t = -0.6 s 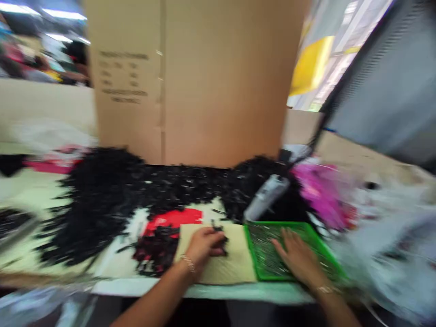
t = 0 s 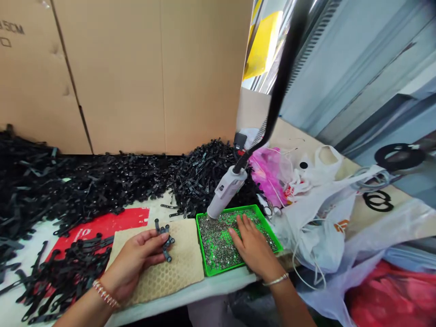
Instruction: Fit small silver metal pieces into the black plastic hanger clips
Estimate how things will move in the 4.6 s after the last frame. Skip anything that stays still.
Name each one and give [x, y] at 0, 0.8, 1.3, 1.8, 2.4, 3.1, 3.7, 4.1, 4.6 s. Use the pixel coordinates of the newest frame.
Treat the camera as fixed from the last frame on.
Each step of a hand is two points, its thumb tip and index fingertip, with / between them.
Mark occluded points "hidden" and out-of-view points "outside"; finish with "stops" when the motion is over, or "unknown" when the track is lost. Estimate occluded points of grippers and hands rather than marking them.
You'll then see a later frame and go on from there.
right hand: [232, 226]/[240, 213] [245, 226]/[251, 216] [249, 238]/[253, 233] [249, 239]/[252, 237] [246, 235]/[244, 228] [244, 219]/[248, 212] [236, 220]/[240, 212] [245, 218]/[248, 210] [245, 220]/[245, 211]

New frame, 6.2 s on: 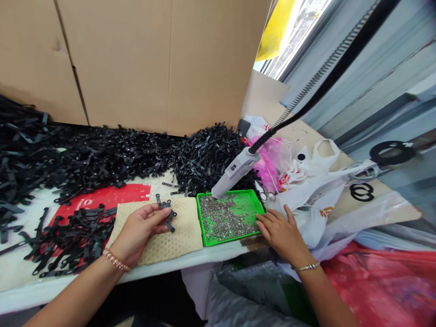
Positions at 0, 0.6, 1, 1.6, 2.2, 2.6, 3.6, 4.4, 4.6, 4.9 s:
right hand: [258, 221]/[255, 217] [276, 221]/[268, 207] [265, 162]/[264, 154] [264, 225]/[256, 222] [263, 223]/[256, 223] [265, 217]/[254, 214] [266, 217]/[252, 211] [266, 222]/[259, 229] [259, 209]/[253, 213] [261, 211]/[252, 213]

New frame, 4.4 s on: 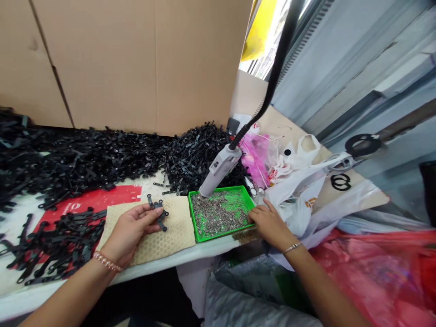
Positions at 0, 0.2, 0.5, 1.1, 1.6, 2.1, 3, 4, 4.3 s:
right hand: [256, 216]/[251, 223] [250, 204]/[244, 208] [252, 206]/[243, 208] [250, 203]/[244, 204] [245, 199]/[235, 193] [250, 208]/[240, 204] [231, 206]/[232, 195] [199, 221]/[205, 203] [221, 210]/[226, 196]

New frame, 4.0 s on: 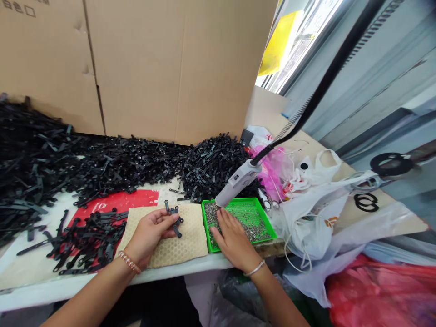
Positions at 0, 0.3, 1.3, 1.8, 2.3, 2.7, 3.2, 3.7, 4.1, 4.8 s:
right hand: [212, 230]/[217, 213] [233, 222]/[238, 207] [264, 216]/[255, 210] [264, 218]/[253, 212] [274, 238]/[262, 227] [261, 242]/[252, 232] [270, 240]/[260, 231] [273, 224]/[264, 217] [270, 233]/[260, 226] [265, 235]/[256, 237]

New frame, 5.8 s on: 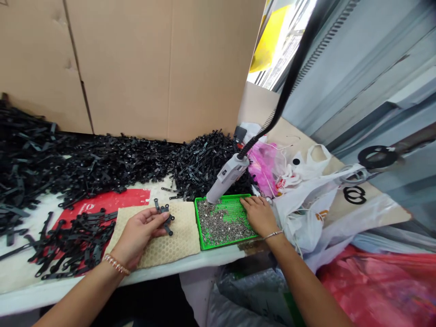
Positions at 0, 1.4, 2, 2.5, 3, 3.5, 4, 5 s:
right hand: [248, 207]/[240, 200] [229, 220]/[230, 209] [207, 217]/[215, 204] [251, 218]/[248, 214] [252, 227]/[252, 222] [238, 235]/[243, 229] [235, 225]/[245, 215] [249, 226]/[254, 226]

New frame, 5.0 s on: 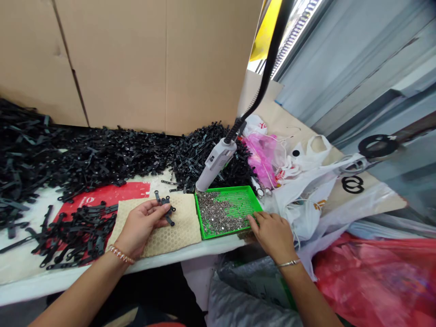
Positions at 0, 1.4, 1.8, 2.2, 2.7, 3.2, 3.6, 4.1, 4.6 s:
right hand: [249, 217]/[253, 217] [213, 225]/[219, 213] [228, 212]/[234, 202] [233, 218]/[234, 208] [256, 215]/[256, 214] [256, 211]/[256, 216] [252, 207]/[252, 209] [244, 204]/[242, 206] [255, 211]/[251, 208]

